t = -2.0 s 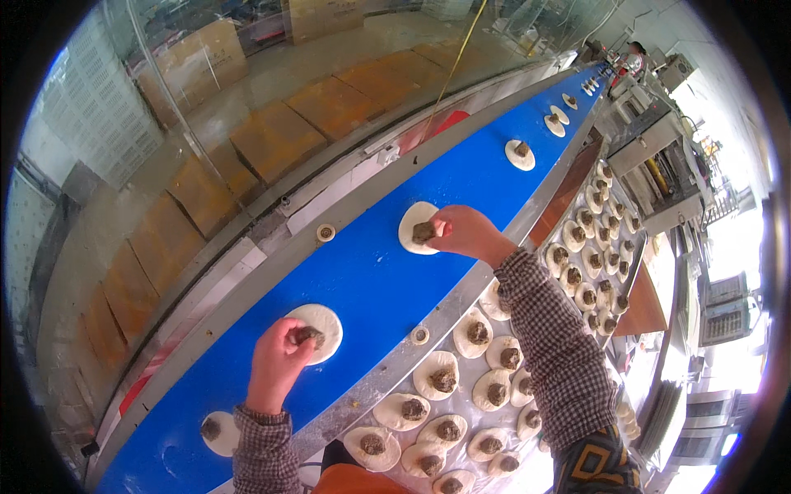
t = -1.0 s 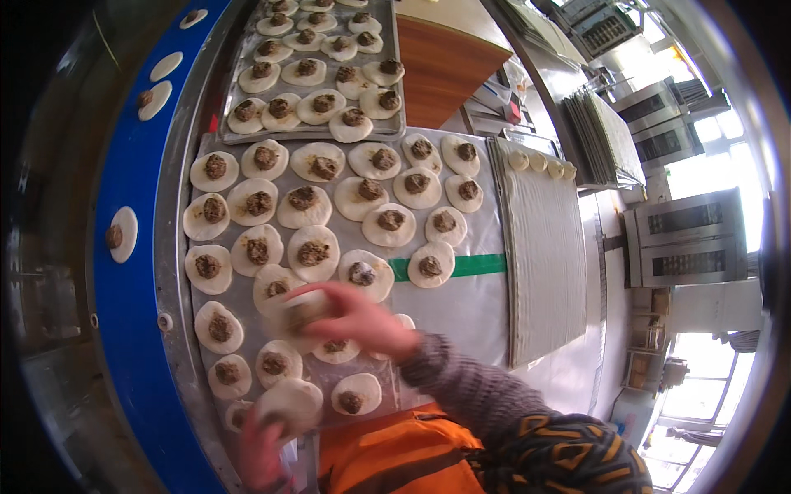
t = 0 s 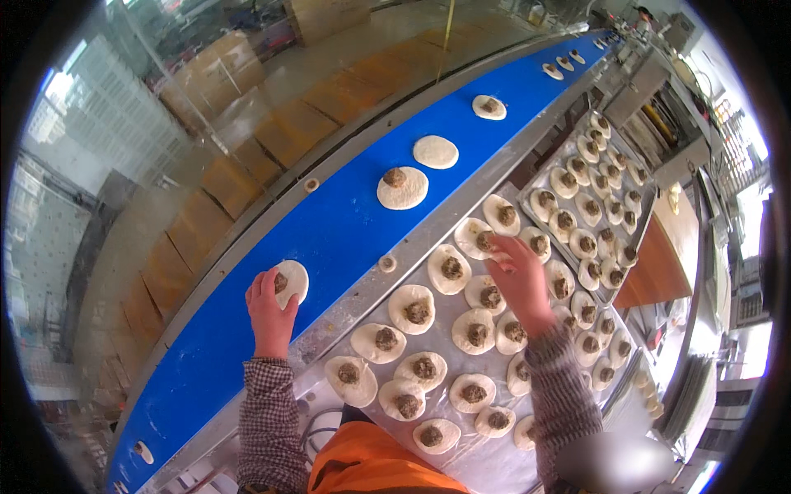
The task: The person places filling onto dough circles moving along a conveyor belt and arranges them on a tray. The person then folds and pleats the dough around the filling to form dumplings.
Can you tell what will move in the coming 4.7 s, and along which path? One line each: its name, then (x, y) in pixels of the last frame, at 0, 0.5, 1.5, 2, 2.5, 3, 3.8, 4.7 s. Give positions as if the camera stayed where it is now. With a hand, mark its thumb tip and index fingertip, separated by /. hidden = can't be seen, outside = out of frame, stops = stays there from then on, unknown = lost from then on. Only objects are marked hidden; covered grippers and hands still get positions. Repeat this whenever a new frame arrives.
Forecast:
dough circle with filling: (287, 283) (225, 331) (329, 435) (493, 456) stops
dough circle with filling: (402, 188) (337, 245) (548, 433) (555, 442) hidden hidden (557, 443) (557, 443)
dough circle with filling: (552, 72) (552, 72) (552, 72) (552, 72) (393, 193) (344, 252) (281, 343) (504, 475)
dough circle with filling: (565, 63) (565, 63) (565, 63) (565, 63) (565, 63) (412, 195) (377, 338) (532, 470)
left hand: (288, 295)/(273, 270) (241, 352)/(236, 336) (315, 444)/(326, 422) (506, 437)/(507, 427) (395, 189)/(381, 167) (340, 249)/(333, 227) (269, 332)/(269, 320) (464, 436)/(469, 424)
right hand: (494, 269)/(493, 242) (338, 255)/(342, 236) (541, 436)/(551, 415) (566, 441)/(579, 431) (533, 252)/(535, 236) (411, 183)/(413, 175) (368, 357)/(377, 326) (557, 458)/(563, 449)

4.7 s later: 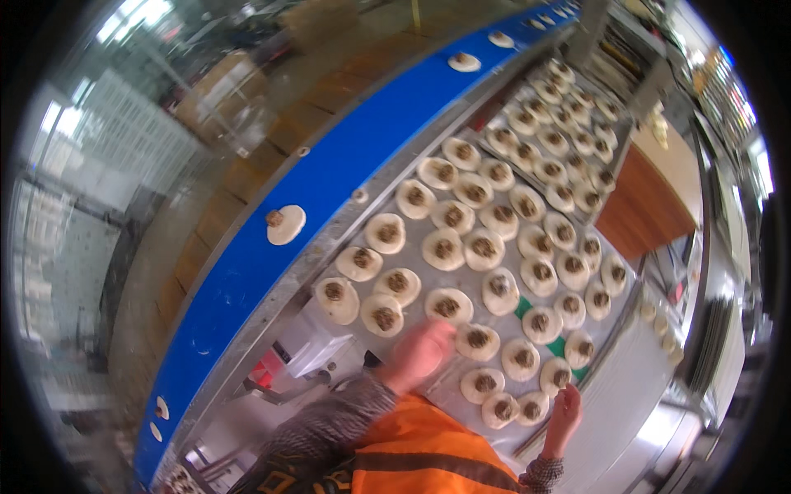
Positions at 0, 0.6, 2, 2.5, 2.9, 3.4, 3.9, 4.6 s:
dough circle with filling: (285, 224) (244, 282) (263, 304) (433, 387) hidden hidden hidden hidden
dough circle with filling: (463, 62) (463, 62) (299, 208) (512, 432) (514, 434) hidden hidden hidden
dough wrapper with filling: (501, 40) (501, 40) (501, 40) (501, 40) (501, 40) (501, 40) (249, 287) (223, 333)
dough circle with filling: hidden hidden (453, 73) (453, 73) (453, 73) (453, 73) (361, 177) (325, 218)
left hand: (440, 348)/(442, 333) (249, 289)/(244, 280) (257, 308)/(267, 305) (414, 391)/(433, 381) (450, 391)/(458, 385) (322, 300)/(311, 284) (245, 293)/(241, 286) (221, 338)/(219, 339)
right hand: (559, 394)/(565, 385) (422, 309)/(421, 300) (299, 219)/(308, 207) (504, 430)/(518, 421) (514, 435)/(527, 422) (520, 295)/(523, 275) (335, 186)/(328, 177) (317, 221)/(321, 206)

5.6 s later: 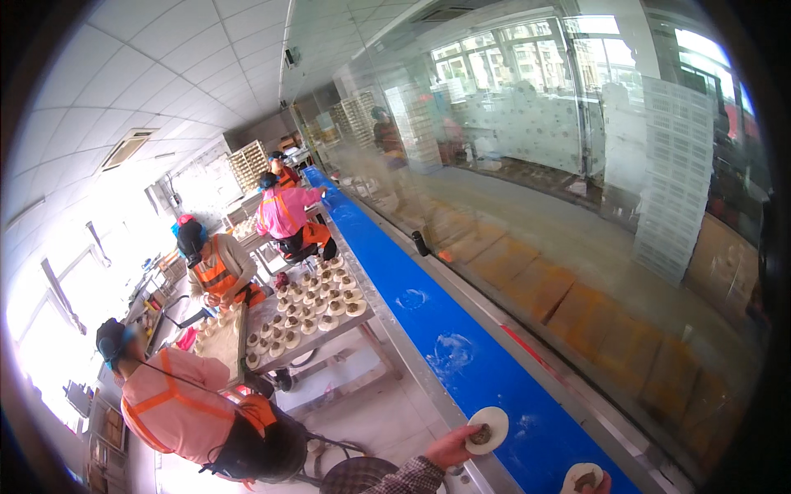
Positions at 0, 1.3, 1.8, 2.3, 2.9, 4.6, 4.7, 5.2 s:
dough wrapper with filling: (486, 430) outside outside outside hidden hidden hidden hidden

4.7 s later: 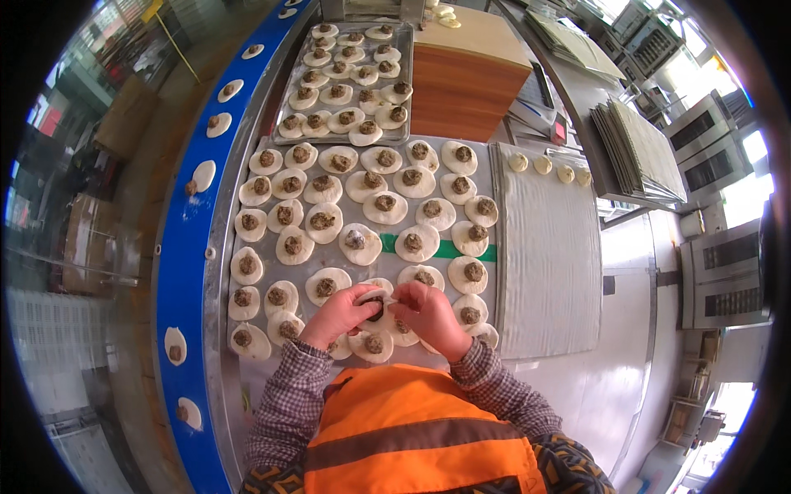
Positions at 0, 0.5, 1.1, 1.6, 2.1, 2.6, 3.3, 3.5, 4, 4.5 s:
dough wrapper with filling: (374, 304) (377, 301) (377, 304) (377, 299) (371, 308) (364, 309) (360, 319) (359, 324) (361, 323) (370, 329)
left hand: (379, 306)/(383, 292) (382, 297)/(388, 285) (378, 301)/(391, 293) (359, 278)/(380, 284) (351, 276)/(378, 290) (348, 293)/(368, 294) (354, 301)/(367, 297) (359, 303)/(373, 306) (354, 290)/(368, 300) (374, 296)/(386, 317)
right hand: (392, 311)/(393, 301) (395, 307)/(397, 299) (391, 310)/(392, 300) (390, 306)/(394, 299) (380, 314)/(384, 303) (374, 313)/(374, 299) (375, 321)/(375, 309) (376, 323)/(378, 317) (372, 325)/(371, 317) (382, 342)/(378, 326)

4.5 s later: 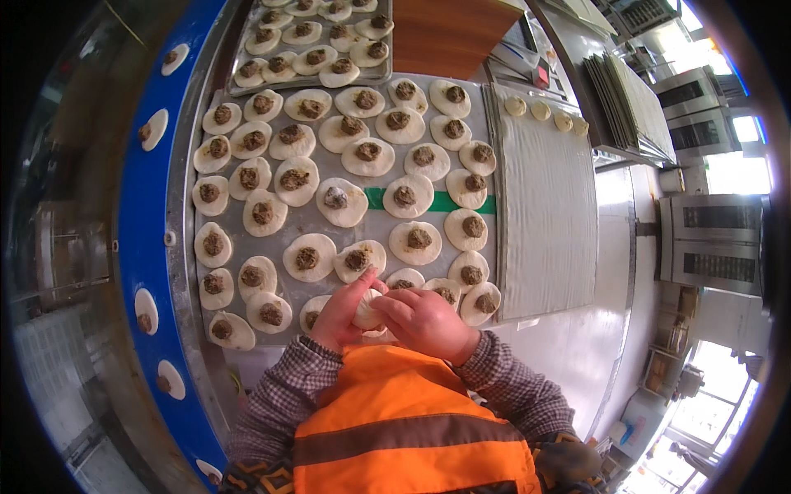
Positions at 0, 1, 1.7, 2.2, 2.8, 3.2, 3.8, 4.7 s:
dough wrapper with filling: (368, 309) (382, 251) (417, 265) (532, 164) (519, 138) stops
dough wrapper with filling: (408, 195) (408, 195) (408, 195) (408, 195) (396, 206) (389, 202) (358, 258) (389, 272)
left hand: (366, 266)/(383, 289) (360, 216)/(384, 234) (401, 212)/(432, 242) (410, 193)/(398, 182) (401, 214)/(383, 193) (395, 192)/(393, 184) (364, 249)/(367, 231) (401, 272)/(399, 251)
right hand: (384, 322)/(378, 306) (420, 218)/(419, 211) (437, 291)/(455, 244) (518, 175)/(531, 155) (505, 181)/(517, 157) (463, 212)/(462, 199) (382, 243)/(382, 231) (413, 263)/(413, 254)

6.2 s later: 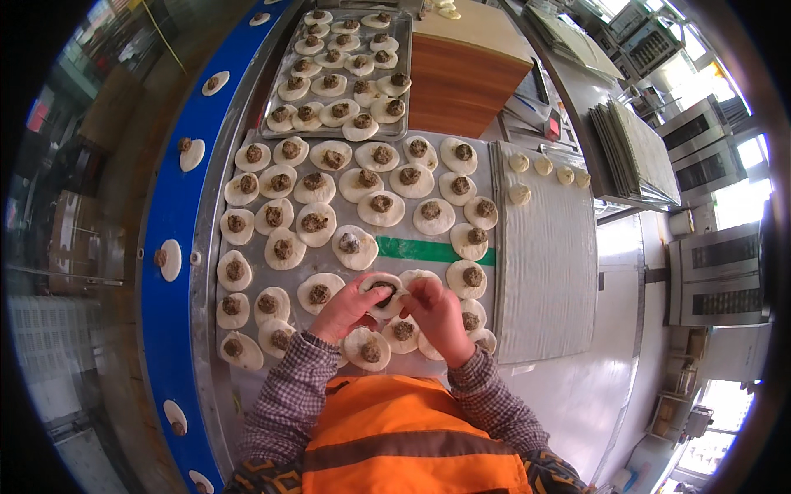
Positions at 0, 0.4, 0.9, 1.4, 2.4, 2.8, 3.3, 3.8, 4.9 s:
dough wrapper with filling: (382, 295) (387, 305) (388, 298) (380, 305) (373, 316) (374, 317) (377, 317) (398, 332) (458, 302)
left hand: (387, 292)/(392, 281) (389, 300)/(400, 287) (382, 280)/(398, 282) (363, 271)/(388, 296) (368, 302)/(379, 299) (373, 297)/(386, 298) (366, 283)/(385, 301) (392, 294)/(416, 316) (443, 263)/(462, 287)
right hand: (403, 301)/(405, 292) (403, 301)/(404, 290) (402, 303)/(404, 295) (393, 311)/(395, 302) (389, 317)/(390, 305) (392, 321)/(394, 310) (390, 328)/(393, 312) (408, 345)/(413, 334) (476, 302)/(476, 288)

